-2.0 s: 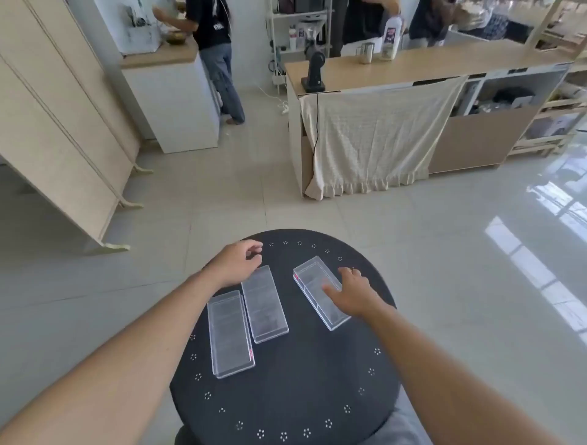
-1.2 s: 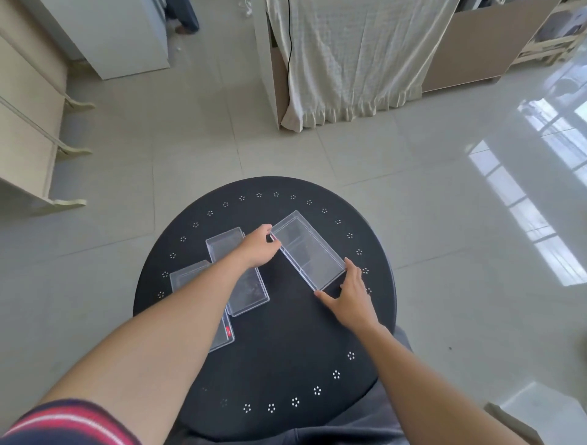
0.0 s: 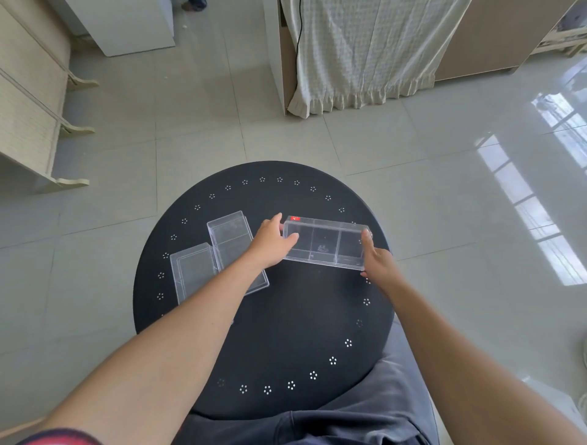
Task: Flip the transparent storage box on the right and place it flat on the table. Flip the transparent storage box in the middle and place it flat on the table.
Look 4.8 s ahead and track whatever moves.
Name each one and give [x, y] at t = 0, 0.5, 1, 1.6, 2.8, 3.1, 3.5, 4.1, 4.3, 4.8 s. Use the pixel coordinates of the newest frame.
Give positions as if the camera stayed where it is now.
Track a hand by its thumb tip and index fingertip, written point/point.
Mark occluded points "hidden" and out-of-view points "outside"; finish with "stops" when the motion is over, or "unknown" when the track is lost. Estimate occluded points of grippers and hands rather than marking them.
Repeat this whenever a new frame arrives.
clear plastic three-compartment box: [237, 251] [237, 251] [237, 251] [256, 277] [242, 282] [244, 280] [244, 277] [235, 266] [229, 264] [203, 254]
clear plastic three-compartment box: [198, 282] [198, 282] [198, 282] [198, 282] [198, 282] [198, 282] [198, 282] [198, 282] [198, 282] [198, 298]
left hand: [296, 232]/[278, 213] [294, 243]/[285, 228] [226, 237]/[239, 228] [220, 260]/[230, 250] [213, 240]/[216, 241] [216, 247]/[217, 239] [223, 248]/[224, 237] [218, 247]/[216, 231] [209, 247]/[210, 232] [176, 261]/[174, 255]
right hand: [365, 229]/[356, 265] [357, 246]/[369, 242] [309, 266]/[311, 247] [275, 307]/[284, 271] [290, 276]/[280, 304] [293, 276]/[282, 299] [295, 276]/[285, 301] [281, 282]/[282, 281] [274, 283]/[282, 284] [230, 305]/[251, 289]

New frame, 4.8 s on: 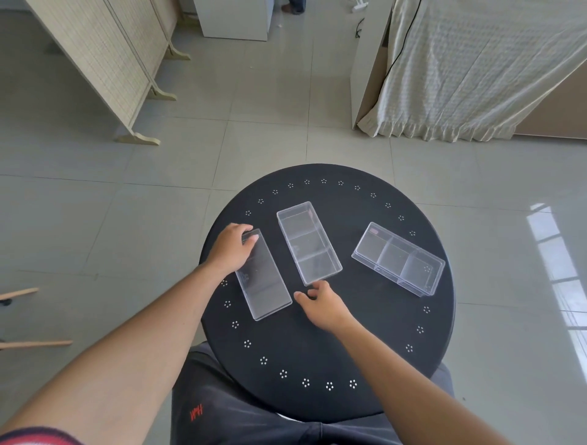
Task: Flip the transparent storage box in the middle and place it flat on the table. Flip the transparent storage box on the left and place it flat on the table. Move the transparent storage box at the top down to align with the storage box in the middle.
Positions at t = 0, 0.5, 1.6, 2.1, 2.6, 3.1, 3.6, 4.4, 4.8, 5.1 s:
clear plastic three-compartment box: [309, 243] [309, 243] [309, 243] [309, 243] [308, 227] [302, 216] [284, 198] stops
clear plastic three-compartment box: [260, 275] [272, 276] [294, 298] [296, 290] stops
left hand: [254, 235]/[250, 229] [251, 250]/[242, 248] [273, 286]/[247, 294] [272, 279]/[249, 291] [275, 225]/[296, 204] [277, 224]/[288, 209] [259, 220]/[266, 198] [268, 228]/[266, 206] [271, 270]/[273, 248] [271, 291]/[272, 268]
right hand: [296, 291]/[312, 283] [281, 315]/[310, 275] [344, 281]/[334, 313] [341, 285]/[345, 313] [309, 260]/[315, 257] [311, 244]/[325, 238] [294, 215]/[309, 196] [303, 224]/[312, 205] [315, 270]/[321, 247] [317, 293]/[318, 272]

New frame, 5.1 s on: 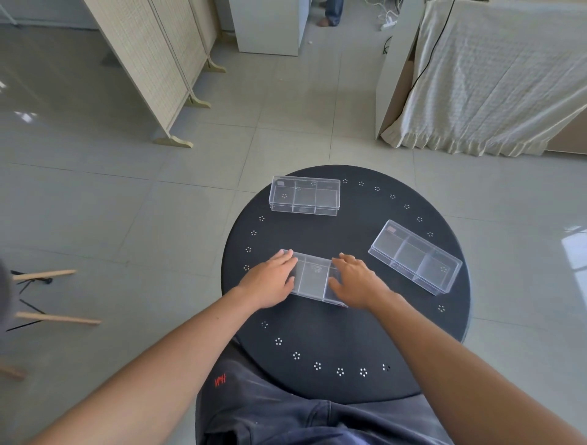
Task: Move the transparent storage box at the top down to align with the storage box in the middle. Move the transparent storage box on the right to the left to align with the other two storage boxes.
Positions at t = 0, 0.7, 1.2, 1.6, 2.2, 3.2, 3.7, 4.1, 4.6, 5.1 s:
clear plastic three-compartment box: [415, 257] [415, 257] [415, 257] [415, 257] [415, 257] [413, 254] [418, 258] [410, 274] [371, 291] [312, 285]
clear plastic three-compartment box: [311, 278] [308, 251] [301, 235] stops
left hand: [291, 274]/[292, 254] [283, 257]/[281, 236] [276, 240]/[276, 220] [276, 238]/[276, 218] [280, 240]/[279, 219] [375, 250]/[382, 230] [381, 255]/[395, 232] [370, 273]/[384, 252] [329, 289]/[334, 274] [274, 288]/[276, 271]
right hand: [334, 279]/[336, 261] [325, 270]/[328, 251] [320, 250]/[322, 226] [320, 250]/[321, 224] [320, 247]/[323, 225] [426, 273]/[443, 254] [431, 285]/[448, 266] [432, 297]/[442, 277] [399, 311]/[401, 297] [342, 300]/[342, 277]

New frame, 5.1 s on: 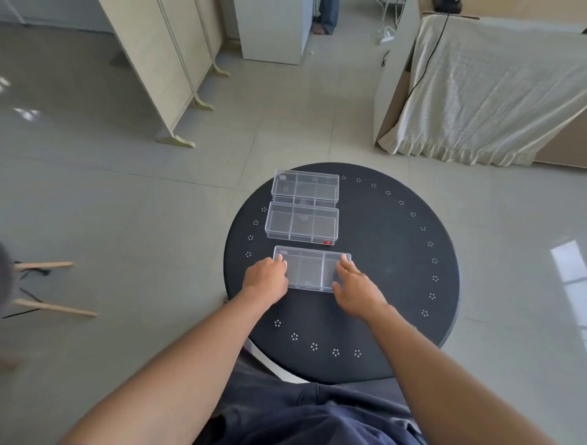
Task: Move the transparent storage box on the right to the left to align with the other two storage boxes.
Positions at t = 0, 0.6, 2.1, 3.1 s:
clear plastic three-compartment box: [311, 270] [299, 265] [298, 252] [297, 242]
left hand: [275, 270]/[277, 255] [271, 275]/[270, 253] [283, 266]/[278, 242] [282, 254]/[278, 231]
right hand: [339, 282]/[339, 262] [324, 283]/[327, 257] [319, 269]/[322, 248] [317, 259]/[322, 236]

